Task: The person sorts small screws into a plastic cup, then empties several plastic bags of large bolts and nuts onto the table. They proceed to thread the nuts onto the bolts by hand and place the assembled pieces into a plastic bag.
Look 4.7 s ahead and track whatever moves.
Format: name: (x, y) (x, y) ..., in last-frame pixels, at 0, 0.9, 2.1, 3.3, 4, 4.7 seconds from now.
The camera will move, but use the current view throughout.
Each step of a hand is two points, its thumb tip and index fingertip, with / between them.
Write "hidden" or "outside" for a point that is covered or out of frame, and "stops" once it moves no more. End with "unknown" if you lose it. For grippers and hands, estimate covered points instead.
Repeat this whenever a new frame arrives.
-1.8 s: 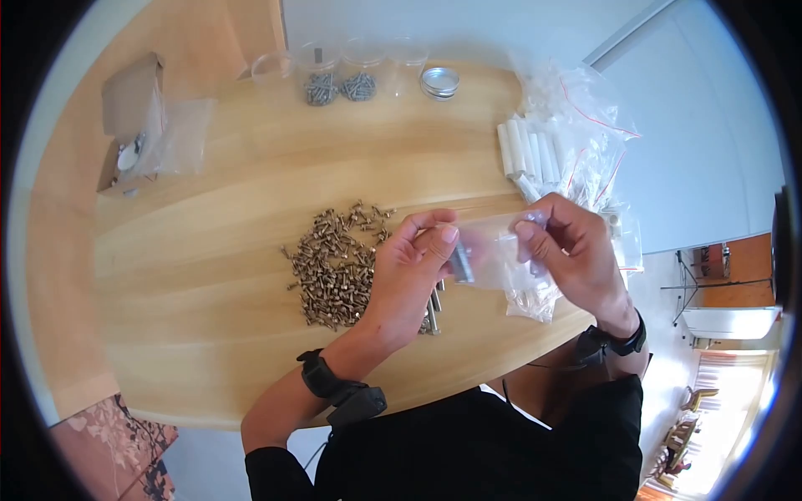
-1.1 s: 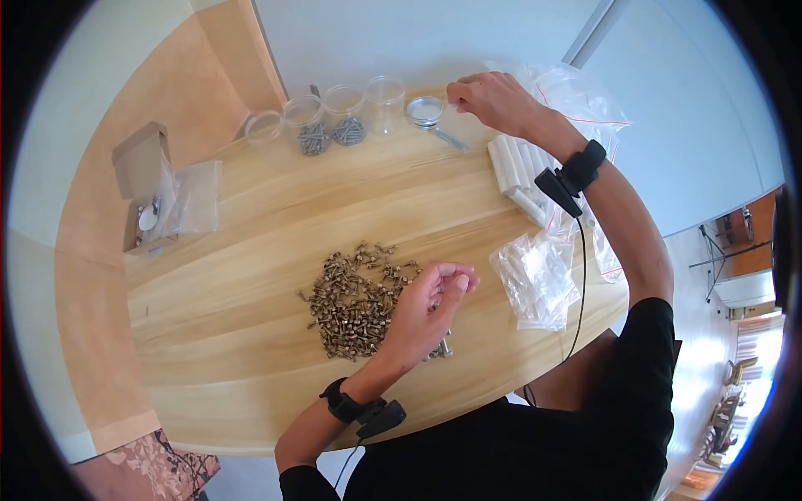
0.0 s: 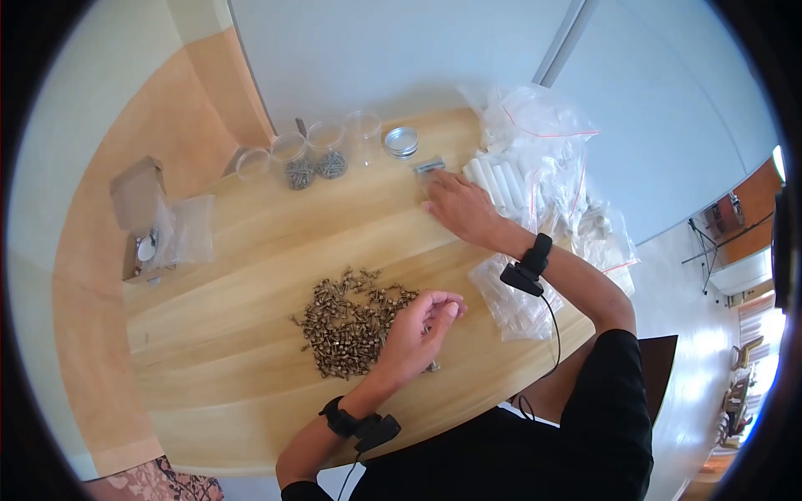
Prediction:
clear zip bag with red seal: hidden hidden (506, 290) (354, 249) stops
long silver hex bolt: hidden hidden (428, 332) (429, 324) (451, 343) (462, 340)
right hand: (428, 210)/(433, 185) (422, 202)/(429, 173) (527, 306)/(533, 284) (445, 333)/(438, 317) (454, 345)/(445, 334) (467, 348)/(467, 332)

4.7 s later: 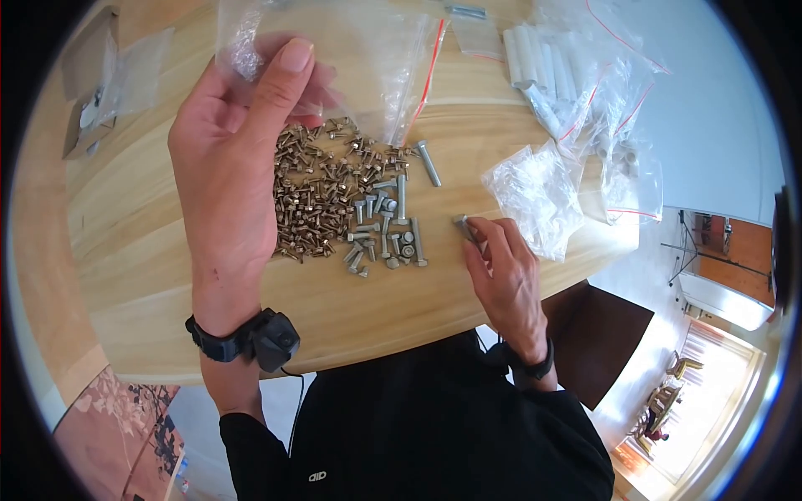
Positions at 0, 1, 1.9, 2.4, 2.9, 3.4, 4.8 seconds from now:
clear zip bag with red seal: (335, 65) (328, 62) (406, 132) (476, 105) (445, 156) (427, 151) (516, 69)
long silver hex bolt: (429, 163) (499, 198) hidden hidden (494, 220) (494, 220) (495, 116)
left hand: (300, 51)/(309, 44) (294, 46)/(297, 43) (425, 122)/(409, 112) (461, 169)/(458, 149) (439, 164)/(427, 149) (407, 132)/(401, 124) (424, 98)/(450, 111)
right hand: (469, 246)/(475, 225) (484, 201)/(492, 186) (467, 194)/(462, 181) (461, 185)/(475, 155) (488, 162)/(494, 155) (493, 229)/(503, 218) (577, 83)/(552, 95)

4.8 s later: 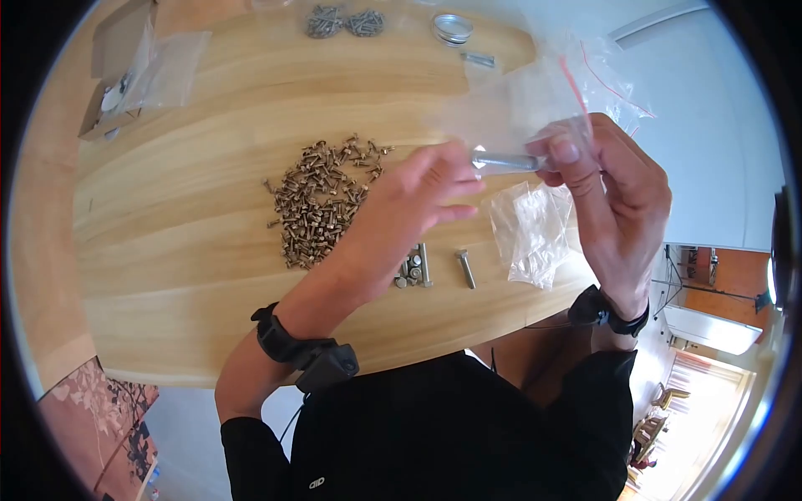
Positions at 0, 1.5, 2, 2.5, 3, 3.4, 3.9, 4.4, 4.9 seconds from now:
clear zip bag with red seal: (520, 119) (499, 182) (534, 190) (529, 192) (563, 199) (537, 210) (488, 205) (518, 192) (496, 202)
long silver hex bolt: (508, 160) (488, 204) (510, 206) (503, 221) (502, 210) (487, 219) hidden hidden hidden
long silver hex bolt: (466, 268) (466, 268) (466, 268) (466, 268) (466, 268) (466, 268) (466, 268) (466, 268) (559, 252)
left hand: (456, 142)/(466, 152) (484, 208)/(491, 224) (468, 174)/(504, 187) (505, 226)/(506, 182) (456, 173)/(487, 175) (509, 237)/(507, 198) (486, 189)/(466, 180) (502, 176)/(493, 181) (483, 190)/(473, 187)
right hand: (569, 141)/(550, 147) (520, 208)/(532, 200) (565, 197)/(578, 195) (566, 212)/(585, 207) (592, 209)/(610, 207) (576, 211)/(588, 204) (505, 205)/(510, 193) (479, 279)/(498, 245) (558, 257)/(573, 244)

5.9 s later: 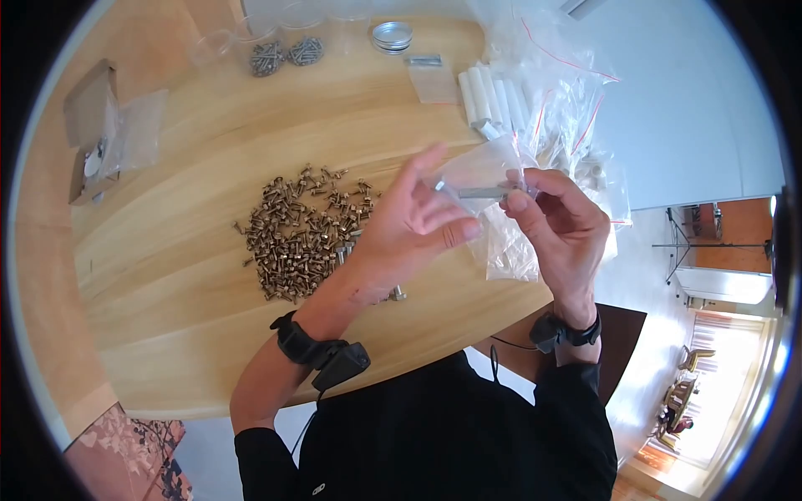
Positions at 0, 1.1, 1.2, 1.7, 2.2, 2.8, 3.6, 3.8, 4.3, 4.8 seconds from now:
clear zip bag with red seal: (482, 179) (462, 168) (460, 168) (476, 173) (462, 179) (478, 192) (494, 158) (465, 126) (363, 53) (369, 93)
long silver hex bolt: hidden (433, 214) (433, 216) (441, 205) (416, 184) (430, 190) (445, 176) (445, 150) (355, 64) hidden
long silver hex bolt: (474, 192) (449, 194) (450, 198) (454, 210) (426, 182) (436, 190) (457, 174) (449, 144) (355, 59) hidden
left hand: (469, 202)/(447, 153) (423, 170)/(441, 153) (420, 169)/(438, 147) (421, 168)/(444, 146) (397, 162)/(435, 141) (417, 168)/(441, 150) (449, 190)/(474, 179) (492, 244)/(500, 243) (496, 260)/(497, 251) (499, 269)/(497, 261)
right hand: (508, 204)/(513, 179) (511, 185)/(518, 168) (511, 186)/(521, 170) (491, 172)/(508, 164) (497, 162)/(513, 148) (505, 186)/(530, 180) (513, 132)/(520, 118) (472, 96)/(476, 87) (384, 50)/(381, 46) (377, 113)/(366, 91)

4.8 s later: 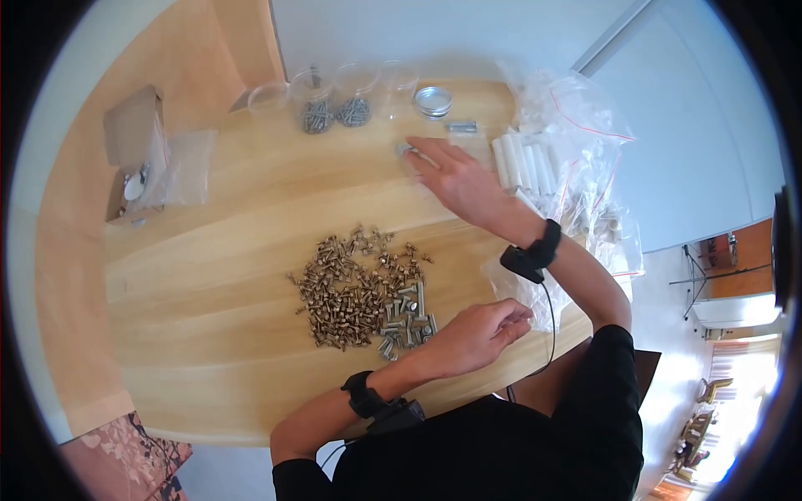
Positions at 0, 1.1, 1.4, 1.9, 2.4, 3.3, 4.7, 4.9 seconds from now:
clear zip bag with red seal: (417, 163) (433, 149) stops
small clear zip bag: hidden (499, 301) (499, 301) (499, 301) (497, 285) (368, 251) (350, 282) (393, 311)
long silver hex bolt: (434, 324) (434, 324) (434, 324) (434, 324) (434, 324) (434, 324) (388, 297) (389, 301)
left hand: (528, 324)/(525, 316) (346, 314)/(352, 295) (273, 280)/(276, 265) (315, 290)/(322, 274) (399, 312)/(394, 286) (367, 280)/(364, 267) (366, 301)/(372, 292) (375, 310)/(378, 301)
right hand: (424, 182)/(414, 161) (418, 186)/(420, 159) (447, 247)/(442, 221) (528, 309)/(542, 287) (504, 313)/(508, 306) (443, 345)/(449, 313) (398, 316)/(388, 300) (413, 321)/(412, 311)

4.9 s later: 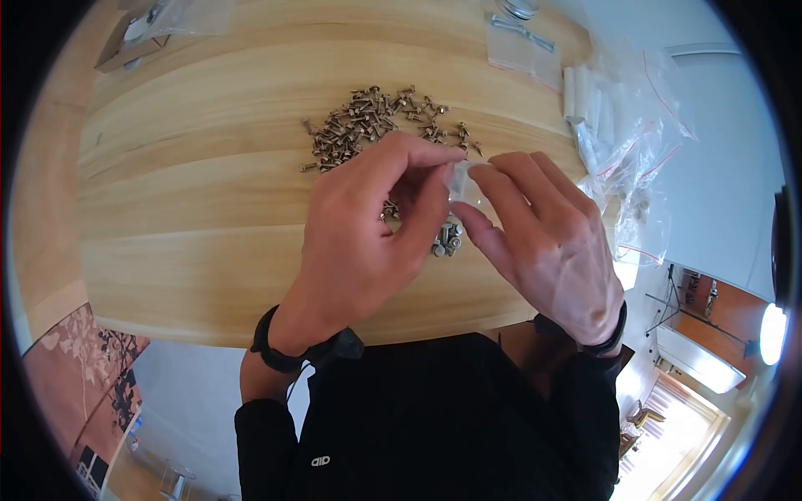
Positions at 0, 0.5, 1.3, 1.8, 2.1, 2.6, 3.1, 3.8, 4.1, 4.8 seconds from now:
small clear zip bag: (461, 183) (479, 172) (551, 171) (548, 186) (552, 198) (553, 189) (541, 185) (559, 202) (570, 199) (556, 192)
long silver hex bolt: (447, 174) (457, 186) hidden hidden hidden hidden hidden (546, 191) (554, 189) (541, 211)
long silver hex bolt: (459, 196) (459, 196) (520, 224) (602, 235) (597, 236) (546, 192) (552, 199) (559, 209) (568, 202) (560, 196)
left hand: (445, 171)/(451, 161) (454, 175)/(456, 164) (551, 152)/(539, 156) (540, 172)/(527, 176) (541, 186)/(531, 190) (546, 184)/(536, 189) (545, 179)/(535, 184) (490, 129)/(493, 119) (517, 180)/(541, 138) (551, 182)/(549, 170)
right hand: (478, 206)/(487, 190) (493, 183)/(519, 158) (528, 238)/(531, 224) (584, 263)/(606, 234) (586, 227)/(596, 208) (570, 217)/(572, 193) (527, 202)/(531, 198) (577, 226)/(577, 214) (591, 213)/(592, 202) (580, 211)/(590, 194)

